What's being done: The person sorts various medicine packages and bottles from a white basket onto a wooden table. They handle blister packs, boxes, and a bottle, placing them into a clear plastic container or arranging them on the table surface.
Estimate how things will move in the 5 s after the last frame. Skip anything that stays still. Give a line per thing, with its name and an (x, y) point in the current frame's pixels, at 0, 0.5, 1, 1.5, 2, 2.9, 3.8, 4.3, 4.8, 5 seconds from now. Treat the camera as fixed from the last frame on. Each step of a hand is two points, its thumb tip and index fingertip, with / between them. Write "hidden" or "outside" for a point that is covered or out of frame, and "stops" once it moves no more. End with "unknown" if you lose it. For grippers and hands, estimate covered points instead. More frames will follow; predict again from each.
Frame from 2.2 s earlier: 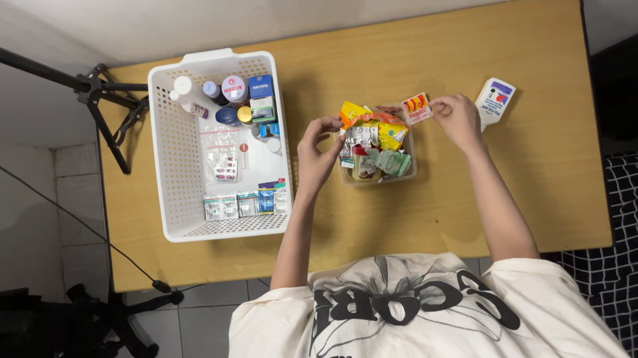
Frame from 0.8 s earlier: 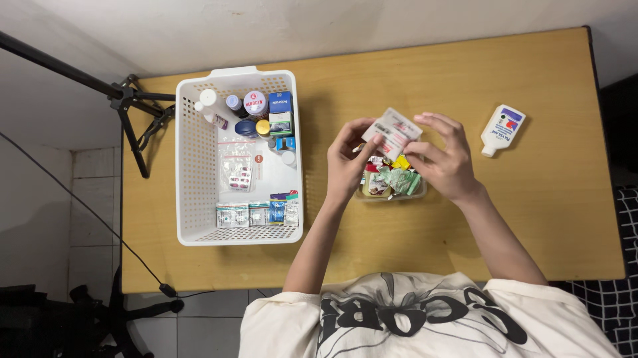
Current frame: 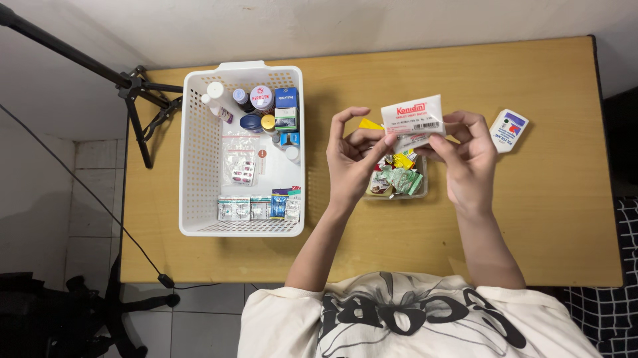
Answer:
red and white Konidin medicine packet: (413, 120) (426, 130) (427, 132) (428, 136) (432, 124) (435, 116) (457, 108) (435, 114) (432, 120) (411, 125)
left hand: (389, 139)/(367, 111) (400, 147)/(387, 119) (402, 145)/(404, 113) (404, 151)/(405, 116) (416, 156)/(404, 114) (423, 140)/(412, 115) (398, 136)/(404, 134) (391, 123)/(391, 107) (403, 134)/(389, 101) (401, 134)/(383, 108)
right hand: (435, 136)/(446, 117) (446, 134)/(468, 111) (443, 149)/(448, 110) (442, 152)/(450, 114) (454, 112)/(460, 114) (457, 115)/(458, 117) (519, 91)/(502, 108) (480, 112)/(469, 118) (489, 115)/(459, 107) (465, 123)/(441, 116)

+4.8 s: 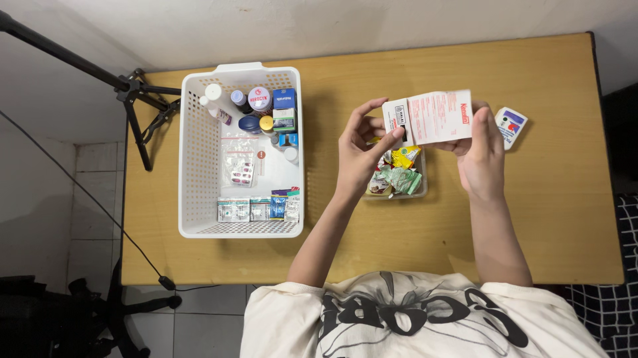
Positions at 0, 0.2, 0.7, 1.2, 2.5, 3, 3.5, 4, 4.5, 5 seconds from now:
red and white Konidin medicine packet: (429, 118) (408, 123) (403, 129) (406, 136) (303, 173) (304, 179) (304, 182) stops
white Polysilane bottle: (509, 126) (509, 126) (509, 126) (509, 126) (509, 126) (509, 126) (509, 126) (509, 126) (509, 129) (484, 102)
left hand: (400, 133)/(385, 100) (398, 133)/(380, 108) (392, 126)/(390, 109) (396, 141)/(393, 113) (295, 185)/(300, 182) (295, 188)/(303, 184) (292, 187)/(299, 182) (299, 143)/(301, 131) (384, 145)/(388, 133) (375, 141)/(373, 128)
right hand: (485, 112)/(456, 105) (462, 120)/(438, 114) (418, 134)/(425, 125) (428, 135)/(425, 133) (312, 167)/(309, 162) (314, 171)/(312, 169) (312, 172)/(313, 172) (360, 149)/(356, 142) (486, 146)/(516, 148) (508, 110)/(517, 99)

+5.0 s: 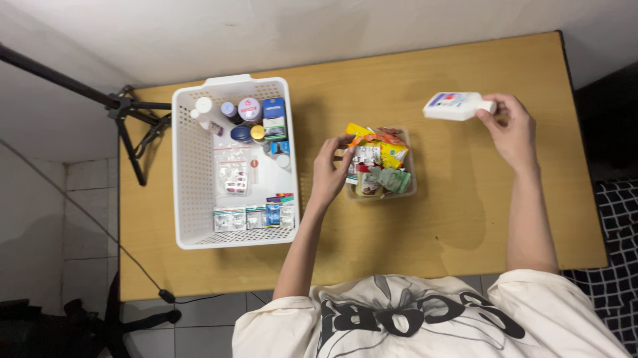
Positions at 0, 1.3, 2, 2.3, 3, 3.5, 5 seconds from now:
white Polysilane bottle: (457, 105) (469, 85) (374, 141) (353, 137) (348, 141) (394, 150) (408, 156)
clear plastic container of sachets: (380, 165) (380, 165) (380, 165) (380, 165) (380, 165) (380, 165) (412, 160)
left hand: (355, 148)/(352, 135) (349, 152)/(325, 118) (369, 160)/(361, 120) (382, 165)/(368, 127) (356, 147)/(353, 108) (357, 144)/(343, 112) (385, 162)/(372, 149)
right hand: (480, 112)/(488, 101) (465, 111)/(478, 85) (414, 156)/(422, 112) (388, 175)/(400, 139) (398, 171)/(423, 120) (406, 147)/(407, 128) (446, 161)/(448, 150)

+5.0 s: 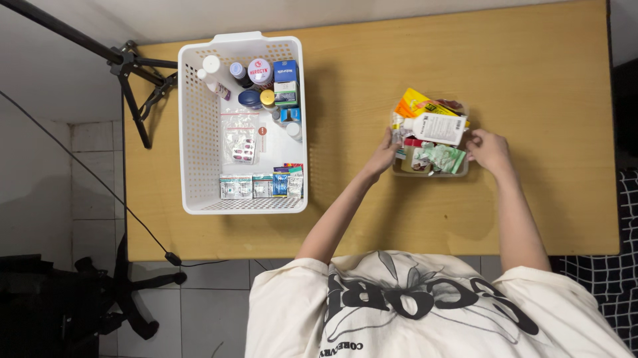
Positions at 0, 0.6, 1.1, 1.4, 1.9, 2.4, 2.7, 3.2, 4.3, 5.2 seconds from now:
clear plastic container of sachets: (431, 139) (444, 147) (444, 147) (444, 147) (444, 147) (444, 147) (444, 147) (444, 147) (481, 148) (398, 202)
white perforated plastic basket: (243, 125) (243, 125) (243, 128) (277, 115) (334, 94) (363, 102) (367, 104) (369, 102) (377, 87) (364, 88)
left hand: (401, 140)/(388, 126) (261, 184)/(210, 184) (264, 203)/(206, 199) (262, 183)/(214, 175) (275, 126)/(245, 102) (296, 107)/(275, 74) (297, 120)/(279, 93) (298, 115)/(283, 87) (313, 117)/(299, 92) (295, 125)/(282, 105)
right hand: (465, 141)/(469, 130) (362, 69)/(363, 51) (334, 71)/(330, 36) (380, 85)/(382, 51) (432, 116)/(446, 85) (447, 153)/(475, 118) (462, 131)/(476, 119) (467, 128)/(469, 121) (516, 167)/(515, 154) (440, 213)/(436, 201)

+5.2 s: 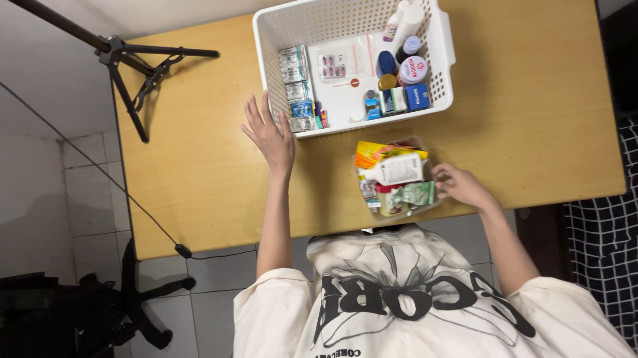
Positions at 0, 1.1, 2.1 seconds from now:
clear plastic container of sachets: (397, 180) (369, 182) (374, 200)
white perforated plastic basket: (354, 62) (362, 64) (363, 85)
left hand: (281, 113)/(265, 94) (281, 119)/(272, 101) (287, 127)/(270, 106)
right hand: (438, 186)/(433, 174) (411, 192)/(408, 179) (452, 94)/(469, 66)

